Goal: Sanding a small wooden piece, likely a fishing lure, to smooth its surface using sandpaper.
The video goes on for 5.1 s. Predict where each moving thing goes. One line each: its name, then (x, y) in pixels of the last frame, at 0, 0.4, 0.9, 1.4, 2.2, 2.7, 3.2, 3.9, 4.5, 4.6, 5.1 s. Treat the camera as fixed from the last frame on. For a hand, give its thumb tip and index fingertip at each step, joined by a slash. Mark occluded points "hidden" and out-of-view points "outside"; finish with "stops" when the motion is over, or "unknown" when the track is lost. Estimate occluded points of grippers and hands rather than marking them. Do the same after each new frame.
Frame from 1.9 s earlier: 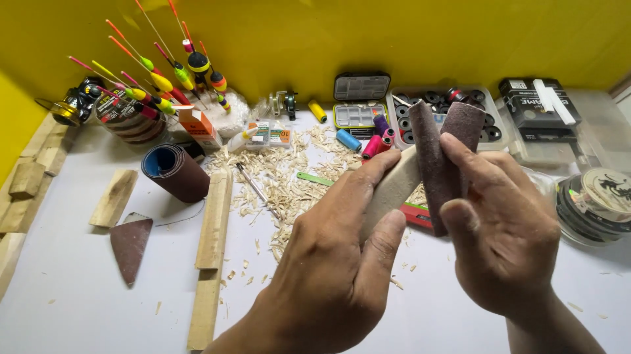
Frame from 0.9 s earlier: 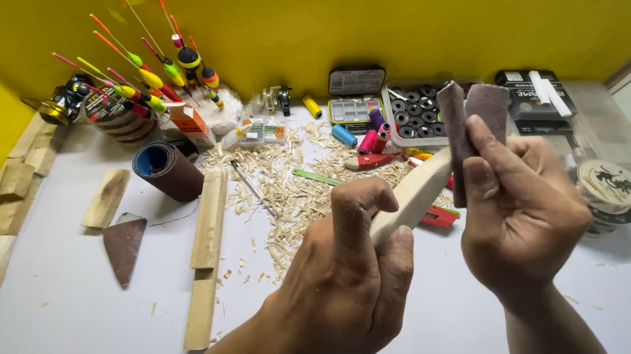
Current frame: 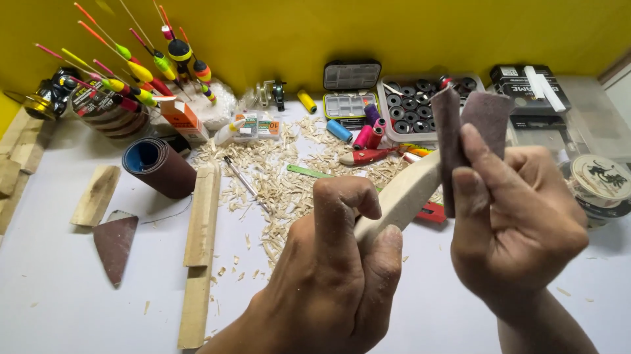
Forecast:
pale carved wooden lure body: (399, 202) (400, 205) (403, 200) (414, 198) (402, 212) (400, 207) (401, 211) (395, 209) (391, 213) (399, 204) (398, 209)
folded brown sandpaper piece: (465, 138) (472, 149) (471, 144) (519, 137) (459, 174) (461, 154) (471, 154) (426, 221) (436, 197) (475, 148) (466, 161)
left hand: (392, 235)/(377, 217) (393, 241)/(375, 217) (396, 239)/(381, 220) (390, 242)/(369, 227) (377, 238)/(363, 226) (364, 234)/(356, 229) (365, 243)/(352, 244) (365, 240)/(357, 240) (354, 236)/(352, 237) (353, 232)/(356, 232) (360, 228)/(353, 230)
right hand: (466, 166)/(478, 133) (465, 181)/(477, 148) (462, 175)/(474, 145) (511, 161)/(573, 96) (468, 194)/(460, 180) (471, 175)/(462, 164) (481, 173)/(472, 161) (424, 244)/(422, 249) (439, 220)/(435, 217) (480, 172)/(475, 161) (465, 176)/(460, 172)

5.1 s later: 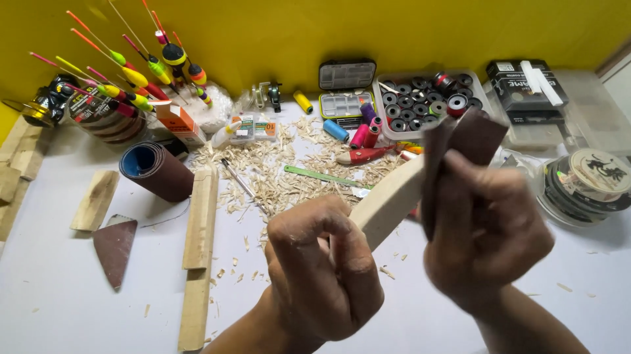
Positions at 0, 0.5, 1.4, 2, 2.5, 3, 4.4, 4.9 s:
pale carved wooden lure body: (385, 207) (377, 211) (385, 213) (379, 212) (377, 216) (377, 205) (371, 208) (366, 212)
folded brown sandpaper piece: (456, 155) (432, 178) (473, 140) (448, 198) (450, 175) (455, 160) (415, 202) (417, 188)
left hand: (346, 228)/(338, 230) (336, 229)/(330, 226) (345, 251)/(322, 249) (340, 254)/(322, 253) (341, 247)/(316, 257) (338, 247)/(316, 251) (320, 251)/(298, 252) (319, 252)/(299, 259)
right hand: (456, 170)/(451, 167) (431, 195)/(432, 192) (476, 167)/(463, 150) (443, 208)/(436, 214) (450, 196)/(453, 189) (431, 196)/(446, 173) (423, 277)/(420, 197) (440, 247)/(432, 174)

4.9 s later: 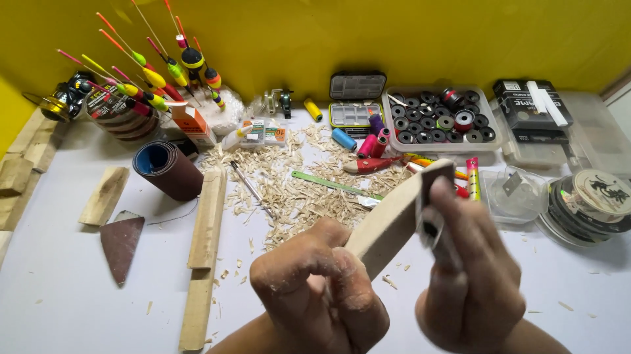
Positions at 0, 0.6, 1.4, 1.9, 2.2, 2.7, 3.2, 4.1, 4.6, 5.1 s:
pale carved wooden lure body: (389, 223) (398, 211) (395, 220) (401, 228) (402, 225) (407, 219) (410, 219) (386, 203) (363, 195) (348, 214)
folded brown sandpaper piece: (434, 204) (398, 260) (414, 241) (459, 209) (453, 237) (475, 209) (480, 202) (424, 200) (401, 205) (366, 202)
left hand: (342, 260)/(325, 264) (338, 253)/(324, 252) (337, 258)/(319, 261) (336, 256)/(330, 257) (317, 240)/(320, 245) (324, 242)/(329, 236) (329, 238)/(333, 242) (334, 213)/(338, 210) (333, 196)/(331, 181) (343, 216)/(337, 204)
right hand: (455, 261)/(449, 191) (426, 304)/(404, 247) (434, 281)/(423, 234) (474, 263)/(463, 239) (458, 298)/(463, 249) (480, 257)/(462, 225) (490, 252)/(486, 213) (417, 235)/(427, 193) (389, 230)/(402, 175) (365, 228)/(371, 181)

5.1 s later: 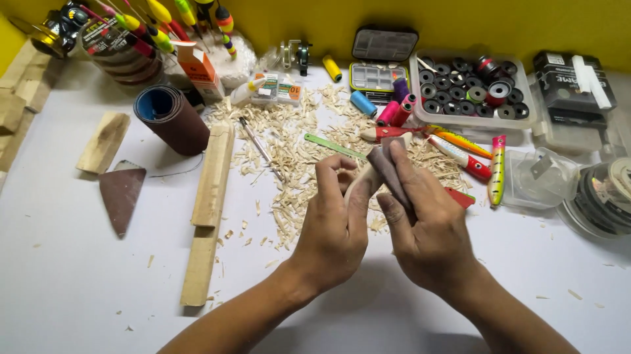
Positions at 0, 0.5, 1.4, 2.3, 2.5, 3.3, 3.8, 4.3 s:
pale carved wooden lure body: (367, 181) (361, 184) (364, 196) (357, 207) (357, 208) (362, 212) stops
folded brown sandpaper piece: (388, 169) (368, 203) (354, 215) (380, 196) (384, 195) (388, 200) (385, 199) (392, 197)
left hand: (362, 182)/(355, 169) (351, 213)/(355, 201) (350, 223)/(343, 219) (350, 223)/(345, 217) (352, 221)/(345, 218) (356, 225)/(349, 222) stops
right hand: (384, 197)/(397, 146) (365, 222)/(372, 185) (360, 238)/(352, 206) (381, 217)/(380, 185) (386, 211)/(381, 183) (387, 220)/(387, 188) (385, 218)/(384, 186) (391, 212)/(387, 183)

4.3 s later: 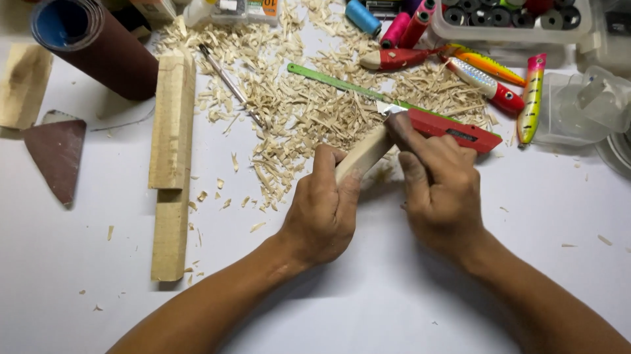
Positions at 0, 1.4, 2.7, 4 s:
pale carved wooden lure body: (364, 156) (366, 160) (379, 161) (376, 172)
folded brown sandpaper piece: (404, 136) (396, 149) (418, 134) (404, 141)
left hand: (357, 172)/(347, 172) (356, 182)/(352, 174) (369, 194)/(361, 175) (369, 200)/(363, 178)
right hand: (403, 155)/(398, 118) (402, 175)/(388, 140) (420, 152)/(409, 125) (412, 168)/(401, 129)

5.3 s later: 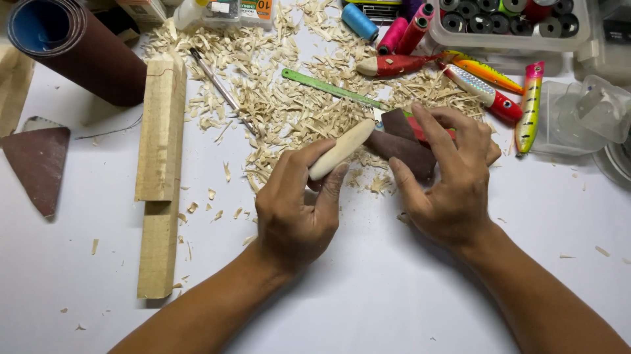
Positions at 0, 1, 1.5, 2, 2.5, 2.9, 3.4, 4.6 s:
pale carved wooden lure body: (341, 149) (362, 177) (400, 158) (369, 201) (377, 223) (362, 204) (370, 166) (373, 147)
folded brown sandpaper piece: (400, 145) (389, 135) stops
left hand: (339, 165)/(330, 144) (328, 149)/(339, 163) (341, 182)/(342, 128) (365, 182)/(347, 136) (368, 188)/(349, 142) (361, 184)/(351, 143) (373, 196)/(362, 131) (365, 178)/(335, 122)
right hand: (395, 159)/(415, 107) (384, 193)/(384, 166) (408, 162)/(413, 148) (384, 190)/(387, 194) (387, 190)/(391, 188) (388, 177)/(396, 174) (401, 162)/(408, 175) (424, 145)/(417, 148)

